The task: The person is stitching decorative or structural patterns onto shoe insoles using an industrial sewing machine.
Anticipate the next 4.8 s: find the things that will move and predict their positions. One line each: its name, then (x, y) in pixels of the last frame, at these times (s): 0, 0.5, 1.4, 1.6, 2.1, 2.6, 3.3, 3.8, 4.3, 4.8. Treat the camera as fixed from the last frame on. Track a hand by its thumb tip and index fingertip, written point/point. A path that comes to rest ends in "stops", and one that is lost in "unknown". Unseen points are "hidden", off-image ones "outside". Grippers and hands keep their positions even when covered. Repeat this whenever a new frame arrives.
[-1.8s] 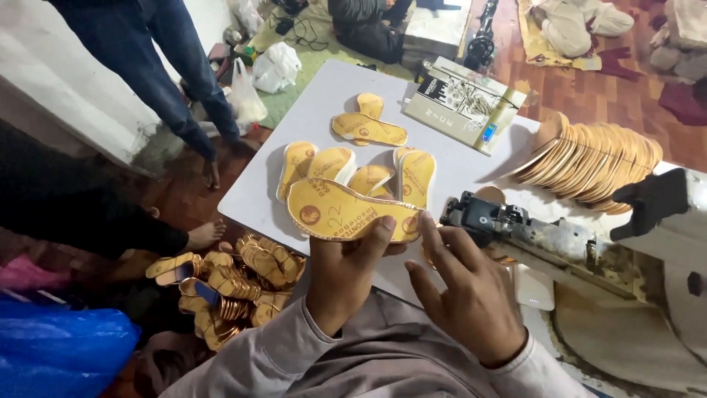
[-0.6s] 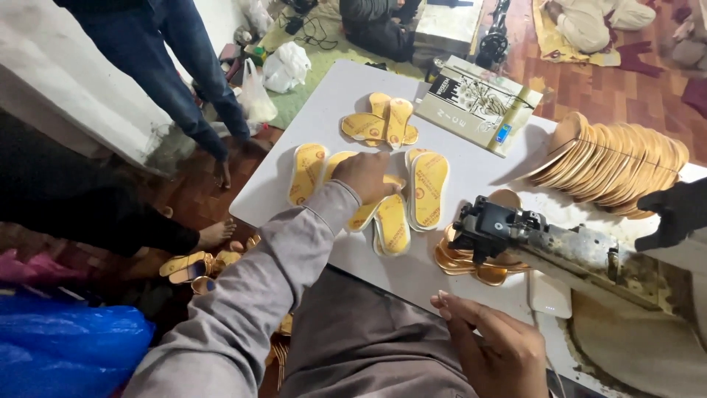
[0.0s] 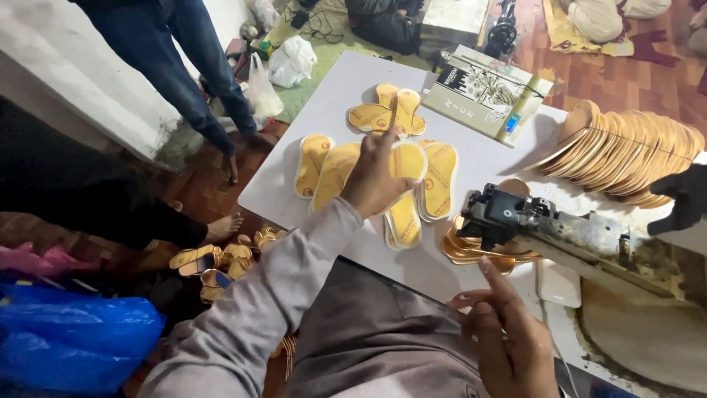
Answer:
yellow insole with white border: (398, 172) (410, 217) (407, 197) (404, 192) (526, 262) (476, 227) (468, 234) (488, 266) (492, 259) (501, 243)
left hand: (417, 185)/(396, 131) (417, 188)/(381, 147) (395, 160)/(366, 130) (384, 154)/(384, 140) (500, 279)/(505, 236) (464, 227)/(466, 214) (458, 242)/(459, 228) (478, 276)/(476, 253) (487, 287)/(469, 248) (492, 256)/(483, 218)
right hand: (486, 308)/(485, 268) (436, 266)/(454, 213) (425, 302)/(438, 255) (439, 302)/(446, 264) (523, 258)/(587, 200) (552, 254)/(565, 209) (529, 255)/(503, 254) (511, 295)/(479, 292) (505, 296)/(492, 302) (528, 274)/(526, 266)

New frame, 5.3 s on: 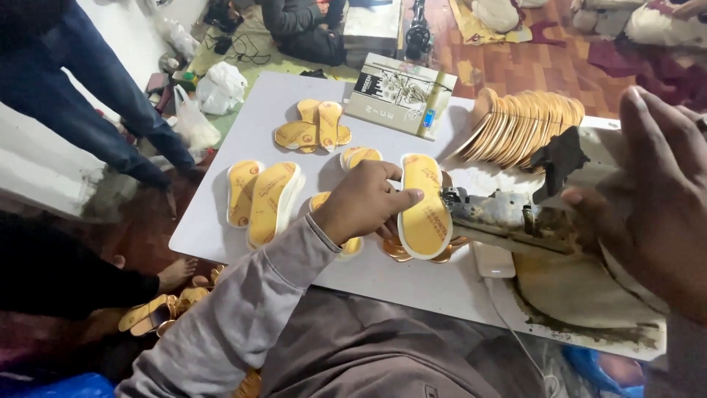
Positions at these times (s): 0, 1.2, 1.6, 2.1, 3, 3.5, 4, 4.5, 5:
yellow insole with white border: (423, 206) (407, 178) (396, 186) (404, 195) (413, 225) (425, 187) (388, 183) (412, 198) (409, 227)
left hand: (420, 193)/(404, 180) (406, 169)/(392, 182) (400, 182)/(380, 192) (423, 189)/(431, 181) (424, 206)/(397, 217) (424, 183)/(421, 180) (406, 189)/(400, 197) (439, 190)/(439, 186) (435, 188)/(414, 195)
right hand: (568, 189)/(635, 89) (576, 169)/(614, 213) (576, 163)/(553, 181) (569, 169)/(608, 108) (566, 165)/(583, 198) (574, 165)/(603, 136) unknown

